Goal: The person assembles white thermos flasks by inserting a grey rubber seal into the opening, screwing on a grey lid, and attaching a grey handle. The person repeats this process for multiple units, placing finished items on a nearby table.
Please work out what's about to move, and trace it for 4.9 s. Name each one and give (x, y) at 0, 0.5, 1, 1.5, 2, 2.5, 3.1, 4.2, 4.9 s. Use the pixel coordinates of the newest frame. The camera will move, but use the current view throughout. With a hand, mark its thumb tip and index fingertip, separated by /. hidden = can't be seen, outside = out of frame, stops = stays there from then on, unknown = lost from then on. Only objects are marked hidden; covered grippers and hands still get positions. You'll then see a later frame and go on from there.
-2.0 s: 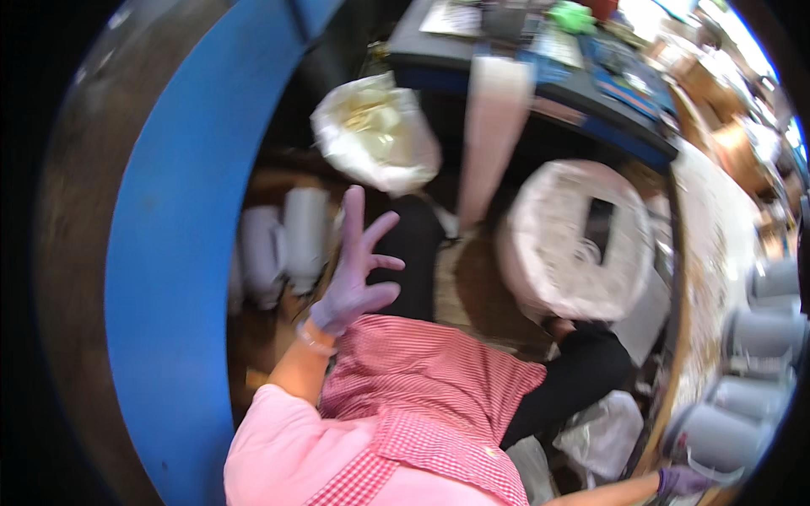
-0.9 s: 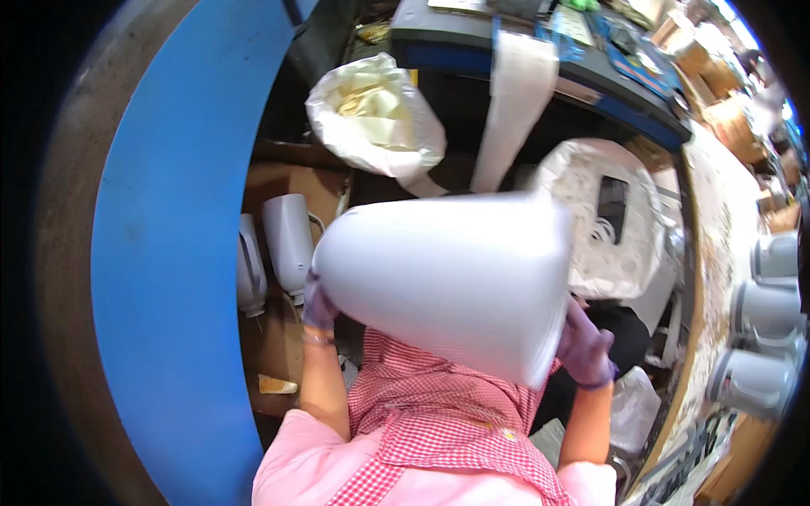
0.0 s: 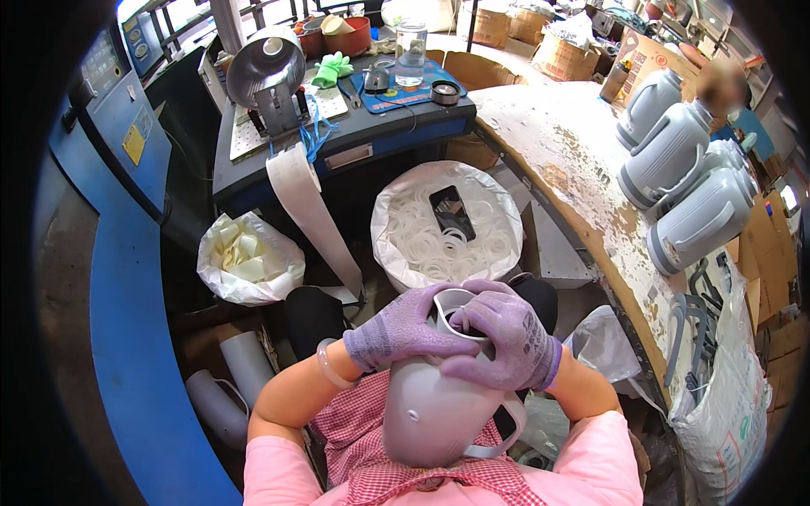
white thermos flask shell: (440, 390) (438, 370) (337, 315) (353, 296) (363, 307) (376, 301) (381, 301) (399, 303) (389, 319)
thin grey plastic sprue: (464, 319) (474, 231) hidden hidden hidden hidden hidden hidden hidden
translucent rubber seal ring: hidden hidden hidden (420, 219) (398, 315) (386, 313) hidden hidden hidden
shiny label sticker: hidden hidden hidden hidden hidden hidden hidden (283, 164) (420, 253)
left hand: (472, 348)/(477, 299) (464, 324)/(479, 294) (295, 353)/(289, 272) (373, 321)/(339, 272) (423, 333)/(392, 288) (408, 327)/(372, 285) (368, 384)/(326, 342) (393, 398)/(350, 355) (391, 396)/(339, 355)
right hand: (446, 373)/(458, 329) (472, 174)/(466, 183) (494, 85)/(498, 86) (417, 242)/(417, 235) (407, 335)/(396, 323) (404, 376)/(391, 335) (349, 203)/(333, 175) (289, 169)/(287, 164) (445, 253)/(443, 258)

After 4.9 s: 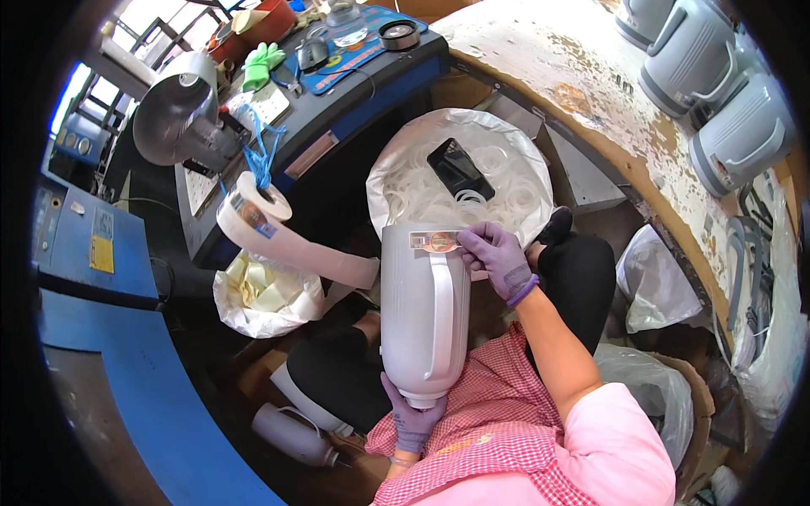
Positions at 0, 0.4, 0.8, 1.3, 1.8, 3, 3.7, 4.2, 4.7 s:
white thermos flask shell: (424, 314) (419, 317) (420, 315) (392, 310) (341, 40) (188, 117) stops
white thermos flask shell: (177, 114) (177, 114) (177, 114) (177, 114) (177, 114) (349, 301) (398, 350) (473, 387) (436, 414)
grey U-shaped carry handle: hidden hidden hidden hidden hidden hidden (739, 246) (687, 252) (463, 271)
shiny label sticker: (434, 240) (426, 244) (429, 243) (421, 205) hidden hidden hidden hidden hidden
left hand: (447, 397)/(382, 371) (445, 396)/(380, 371) (444, 397)/(381, 370) (332, 421)/(305, 381) (166, 161)/(163, 167) (321, 428)/(278, 360) (328, 383)/(291, 310) (488, 428)/(453, 397) (453, 444)/(414, 415)
right hand: (464, 233)/(463, 238) (458, 231)/(457, 237) (470, 225)/(479, 211) (491, 210)/(464, 184) (456, 84)/(451, 97) (395, 332)/(356, 238) (732, 268)/(735, 265) (718, 274)/(727, 255) (562, 316)/(559, 302)

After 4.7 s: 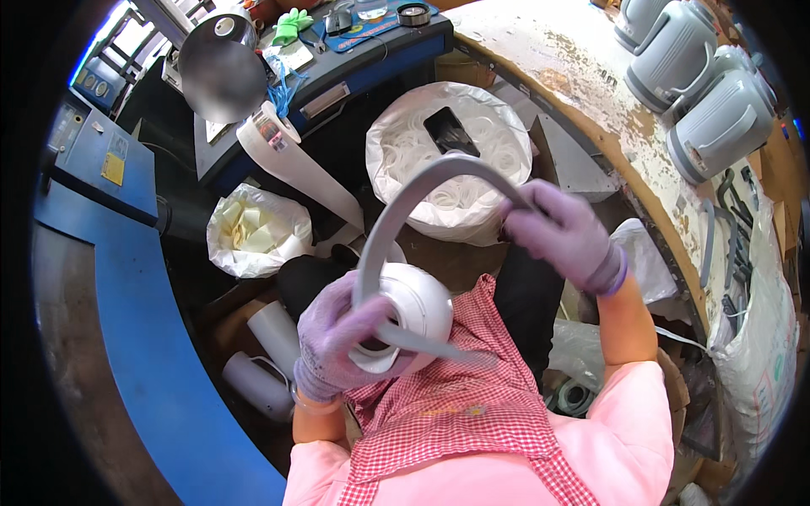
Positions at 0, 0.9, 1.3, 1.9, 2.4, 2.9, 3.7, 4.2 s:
white thermos flask shell: (402, 319) (424, 343) (468, 353) (464, 361) (402, 273) (411, 302) (417, 274) (460, 281)
grey U-shaped carry handle: (437, 167) (415, 182) (487, 214) (460, 213) (279, 378) (287, 370) (274, 330) (302, 314)
grey and white threaded base cap: hidden hidden hidden hidden hidden (599, 449) (620, 371) (592, 275)
left hand: (416, 347)/(381, 290) (431, 394)/(385, 366) (440, 337)/(466, 299) (424, 333)/(442, 304) (335, 303)/(295, 219) (358, 304)/(346, 251) (324, 293)/(295, 254) (351, 280)/(349, 260)
right hand: (520, 211)/(519, 206) (464, 239)/(456, 272) (567, 247)/(548, 284) (555, 246)/(527, 278) (527, 354)/(533, 327) (600, 442)/(609, 453) (620, 387)/(630, 374) (568, 351)/(608, 291)

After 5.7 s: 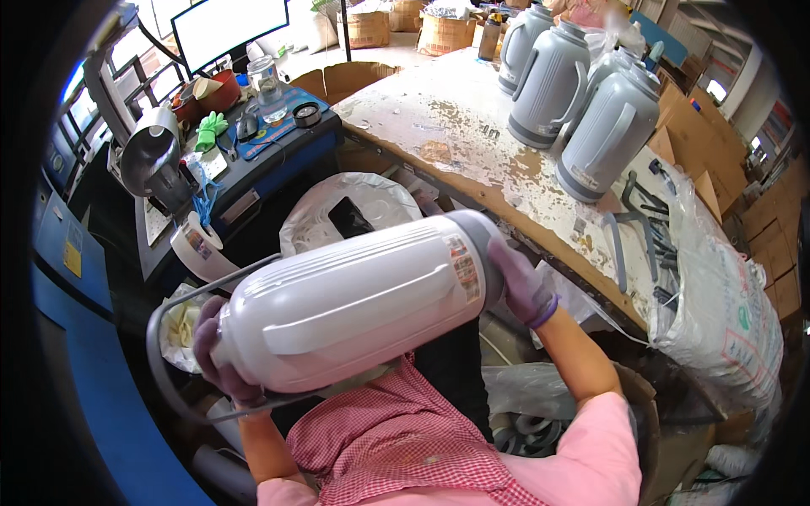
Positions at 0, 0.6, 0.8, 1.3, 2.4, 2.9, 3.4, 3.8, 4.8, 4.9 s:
white thermos flask shell: (354, 306) (326, 380) (396, 452) (543, 239) (603, 128) stops
white thermos flask shell: (227, 421) (227, 421) (227, 421) (227, 421) (256, 437) (320, 387) (379, 381) (377, 390) (284, 373) (283, 375)
grey U-shaped carry handle: (158, 361) (113, 451) (103, 450) (450, 376) hidden hidden hidden hidden hidden hidden
grey and white threaded base cap: (481, 258) (429, 325) (475, 402) (454, 380) (579, 166) (579, 174) stops
thin grey plastic sprue: hidden hidden hidden hidden hidden (192, 395) (374, 301) hidden hidden hidden
left hand: (222, 350)/(209, 309) (255, 499)/(209, 444) (216, 497)/(173, 431) (365, 394)/(340, 338) (269, 475)/(275, 468) (211, 413)/(216, 388) (372, 347)/(376, 280) (376, 350)/(371, 298) (247, 399)/(219, 342) (261, 390)/(230, 340)
right hand: (494, 256)/(477, 247) (401, 277)/(399, 292) (384, 373)/(373, 344) (631, 300)/(593, 273) (548, 166)/(553, 146) (362, 356)/(346, 343) (369, 354)/(355, 304) (354, 366)/(370, 339) (375, 107)/(380, 101) (369, 178)/(369, 175)

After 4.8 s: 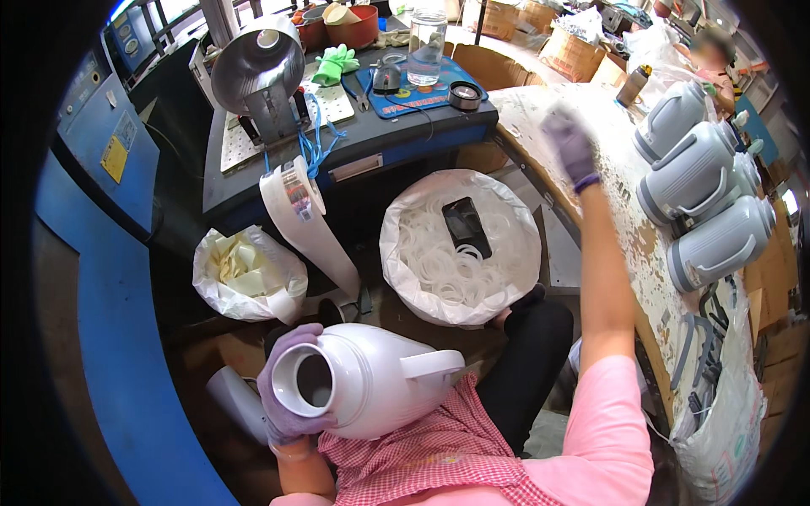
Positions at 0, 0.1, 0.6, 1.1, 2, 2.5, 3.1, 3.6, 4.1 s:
white thermos flask shell: (370, 379) (360, 371) (381, 369) (401, 395) (412, 374) (401, 384) (308, 364) (393, 339) (401, 342)
translucent rubber seal ring: hidden hidden hidden (508, 224) (425, 376) (418, 394) (293, 397) hidden hidden
shiny label sticker: hidden hidden hidden hidden hidden hidden hidden (293, 168) (441, 223)
left hand: (345, 422)/(314, 337) (359, 410)/(325, 335) (396, 393)/(363, 337) (409, 407)/(372, 354) (448, 393)/(420, 355) (441, 407)/(418, 370) (346, 405)/(250, 373) (386, 426)/(346, 388) (401, 431)/(347, 389)
right hand: (549, 128)/(552, 122) (504, 190)/(503, 186) (509, 222)/(510, 217) (503, 239)/(503, 234) (436, 399)/(424, 387) (438, 402)/(421, 403) (522, 345)/(502, 292) (294, 179)/(286, 164) (455, 235)/(458, 225)

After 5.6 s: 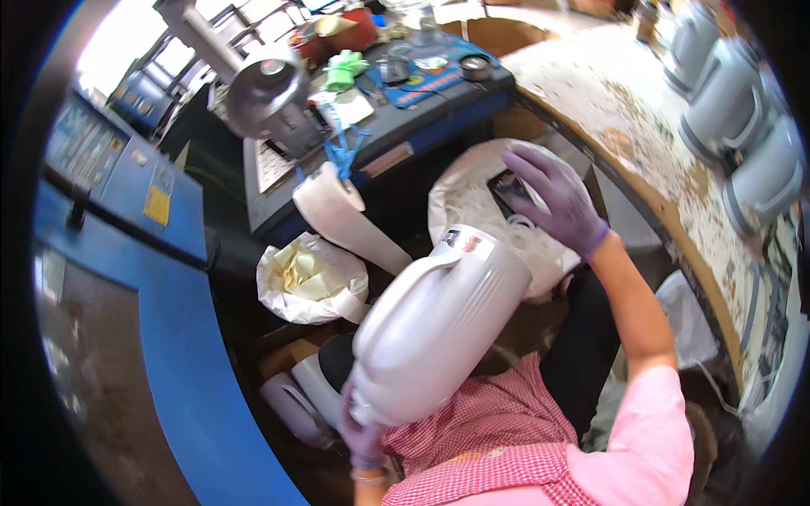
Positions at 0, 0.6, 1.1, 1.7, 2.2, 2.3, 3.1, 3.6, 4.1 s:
white thermos flask shell: (268, 91) (268, 91) (268, 60) (343, 282) (454, 387) (457, 387) (484, 419) (477, 431) (539, 439)
white thermos flask shell: (437, 326) (491, 55) (191, 222) (271, 97) (271, 97) (271, 97) (271, 97) (271, 97) hidden
grey U-shaped carry handle: hidden hidden hidden hidden (781, 282) (775, 280) (618, 290) (553, 348) (540, 337)
left hand: (388, 413)/(353, 378) (239, 138)/(226, 146) (221, 281)/(239, 277) (355, 394)/(339, 341) (362, 380)/(380, 302) (366, 378)/(369, 300) (500, 483)/(481, 474) (505, 498)/(488, 501) (511, 414)/(540, 379)
right hand: (519, 207)/(506, 170) (520, 100)/(510, 96) (316, 42)/(320, 42) (393, 278)/(369, 195) (708, 287)/(719, 273) (748, 298)/(756, 294) (642, 307)/(619, 328) (546, 314)/(533, 339) (646, 326)/(625, 361)

